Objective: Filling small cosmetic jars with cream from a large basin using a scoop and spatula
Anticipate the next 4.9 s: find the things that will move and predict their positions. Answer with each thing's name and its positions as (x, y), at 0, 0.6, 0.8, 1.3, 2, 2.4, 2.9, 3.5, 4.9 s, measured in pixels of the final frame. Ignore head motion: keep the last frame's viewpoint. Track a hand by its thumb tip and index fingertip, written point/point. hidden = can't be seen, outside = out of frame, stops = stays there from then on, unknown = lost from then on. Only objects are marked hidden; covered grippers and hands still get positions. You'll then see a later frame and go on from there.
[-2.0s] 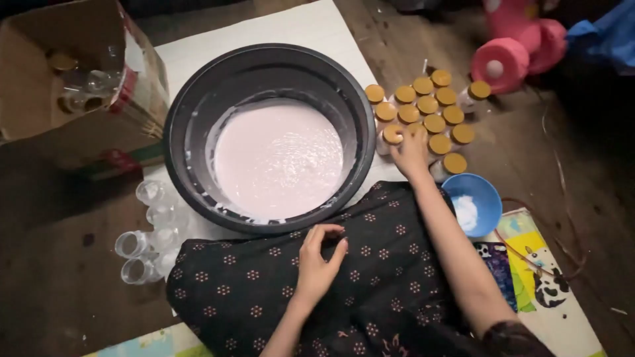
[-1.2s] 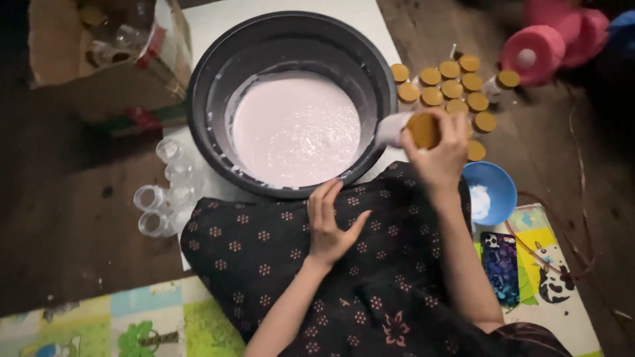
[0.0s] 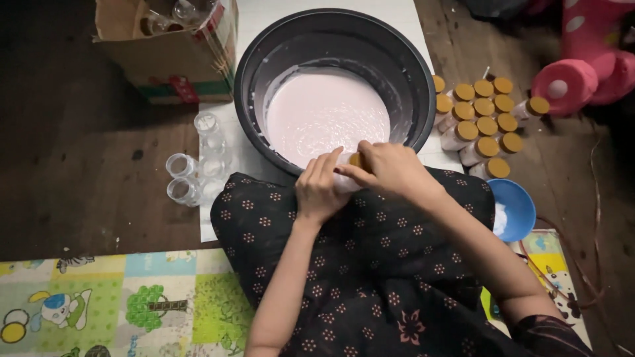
clear plastic jar of pink cream: (345, 174) (349, 180) (321, 163) (332, 167) (329, 169) (328, 169) (329, 170) (325, 165) (339, 169)
gold screw lid: (357, 162) (378, 164) (374, 176) (357, 207) stops
white plastic inner seal: hidden (357, 171) (323, 154) (336, 160) (335, 158) (331, 160) (332, 162) (328, 157) (347, 161)
left hand: (355, 174)/(342, 148) (360, 203)/(351, 172) (350, 174)/(328, 151) (354, 177)/(327, 142) (351, 173)/(329, 147) (352, 174)/(328, 150) (349, 173)/(329, 151) (350, 170)/(323, 145) (353, 177)/(332, 148)
right hand: (345, 169)/(365, 159) (375, 186)/(373, 153) (368, 198)/(382, 179) (346, 185)/(365, 162) (313, 165)/(328, 147) (308, 167)/(323, 147) (314, 168)/(331, 149) (336, 168)/(341, 157) (355, 170)/(363, 166)

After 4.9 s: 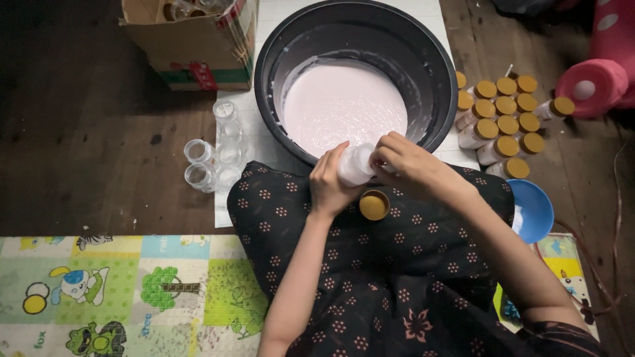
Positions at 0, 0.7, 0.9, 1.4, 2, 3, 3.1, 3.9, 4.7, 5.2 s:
clear plastic jar of pink cream: (355, 166) (352, 164) (354, 166) (355, 166) (347, 163) (337, 160) (337, 159) (332, 167) (302, 165) (233, 193)
gold screw lid: (374, 205) (374, 205) (374, 205) (374, 205) (374, 205) (374, 205) (374, 205) (376, 202) (322, 227) (274, 145)
white plastic inner seal: (365, 159) (361, 158) (363, 159) (365, 159) (372, 176) (371, 195) (373, 205) (378, 202) (329, 226) (282, 146)
left hand: (369, 175)/(350, 144) (368, 173)/(347, 142) (371, 175)/(349, 142) (367, 173)/(349, 143) (365, 174)/(343, 142) (358, 165)/(332, 139) (358, 164)/(331, 139) (354, 168)/(324, 147) (325, 163)/(288, 153) (258, 176)/(213, 186)
right hand: (373, 168)/(382, 164) (375, 178)/(375, 169) (371, 175)/(370, 170) (377, 170)/(380, 170) (373, 181)/(383, 182) (376, 200)/(381, 204) (377, 210)/(383, 213) (376, 218)/(377, 186) (335, 246)/(335, 224) (290, 166)/(289, 147)

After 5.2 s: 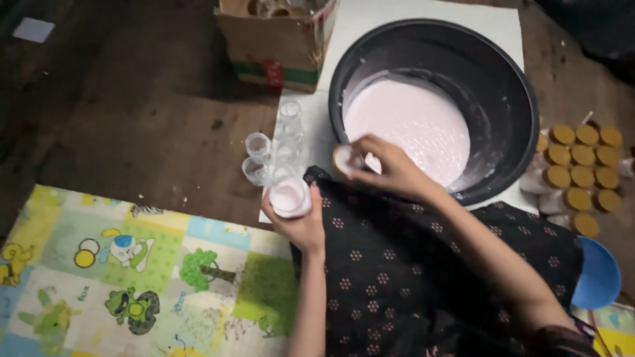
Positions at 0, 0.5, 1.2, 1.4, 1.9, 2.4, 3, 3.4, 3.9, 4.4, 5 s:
clear plastic jar of pink cream: (290, 197) (298, 193) (318, 175) (324, 173) (332, 175) (332, 183) (412, 126) (416, 109) (426, 115) (432, 116) (430, 120)
gold screw lid: (345, 160) (296, 17) hidden hidden hidden hidden hidden hidden hidden hidden hidden
small green spatula with clear handle: hidden hidden hidden hidden hidden (511, 164) (527, 131) (482, 124) (459, 115) (462, 122) (455, 136)
left hand: (316, 185)/(272, 187) (317, 186)/(282, 189) (347, 182)/(309, 162) (349, 184)/(317, 163) (356, 185)/(320, 169) (357, 189)/(321, 176) (409, 113)/(388, 111) (409, 101)/(403, 94) (423, 110)/(418, 103) (428, 106)/(430, 101) (433, 110)/(427, 102)
right hand: (350, 180)/(353, 162) (311, 35)/(314, 13) (365, 144)/(361, 131) (415, 159)/(414, 146) (491, 191)/(498, 193) (523, 178)/(520, 169) (551, 181)/(555, 154) (536, 154)/(509, 137) (498, 136)/(479, 122) (497, 146)/(479, 127) (477, 158)/(465, 139)

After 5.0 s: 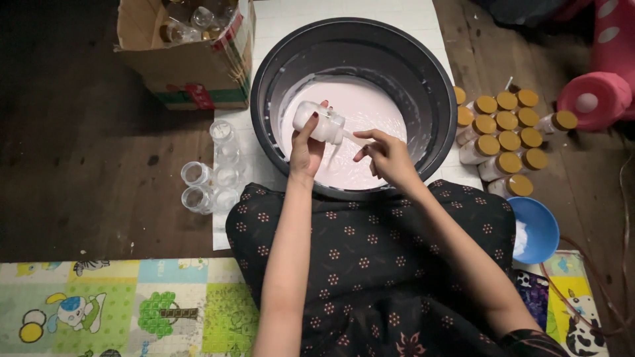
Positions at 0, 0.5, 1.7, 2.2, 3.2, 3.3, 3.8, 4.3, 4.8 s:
small green spatula with clear handle: (346, 134) (343, 122) (348, 125) (348, 131) (343, 125) (342, 124) (345, 133) (342, 122) (346, 129)
right hand: (372, 150)/(356, 135) (377, 141)/(353, 127) (374, 144)/(363, 129) (368, 146)/(357, 133) (372, 145)/(355, 129) (373, 139)/(347, 127) (366, 149)/(352, 132) (374, 143)/(349, 122) (371, 149)/(356, 128)

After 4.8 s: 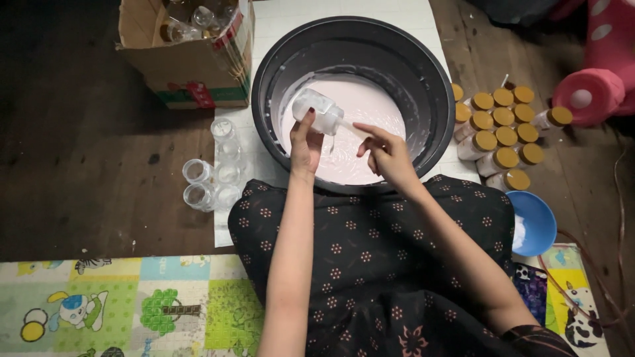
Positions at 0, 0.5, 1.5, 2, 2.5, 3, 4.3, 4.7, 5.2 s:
right hand: (372, 145)/(357, 124) (363, 148)/(347, 132) (375, 139)/(354, 117) (373, 145)/(353, 122) (365, 150)/(347, 132) (364, 155)/(346, 131) (370, 151)/(354, 132) stops

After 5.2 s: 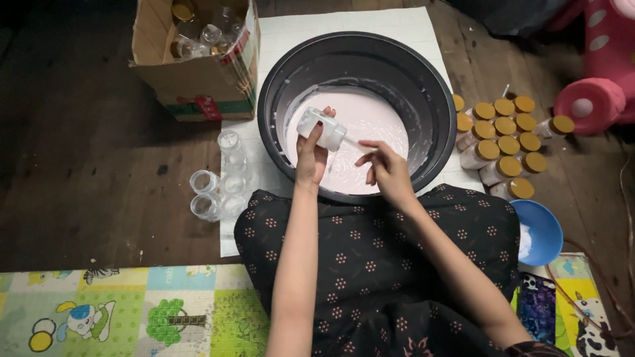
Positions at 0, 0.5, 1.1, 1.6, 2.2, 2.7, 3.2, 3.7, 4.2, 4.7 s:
small green spatula with clear handle: (350, 142) (346, 151) (351, 146) (354, 136) (348, 133) (346, 146) (347, 143) (349, 129) (352, 129) (352, 139)
right hand: (376, 159)/(360, 142) (365, 166)/(351, 150) (371, 162)/(355, 146) (382, 158)/(361, 134) (382, 159)/(359, 136) (371, 164)/(353, 143) (369, 162)/(353, 142) (378, 150)/(357, 128) (382, 149)/(366, 129) (376, 154)/(360, 135)

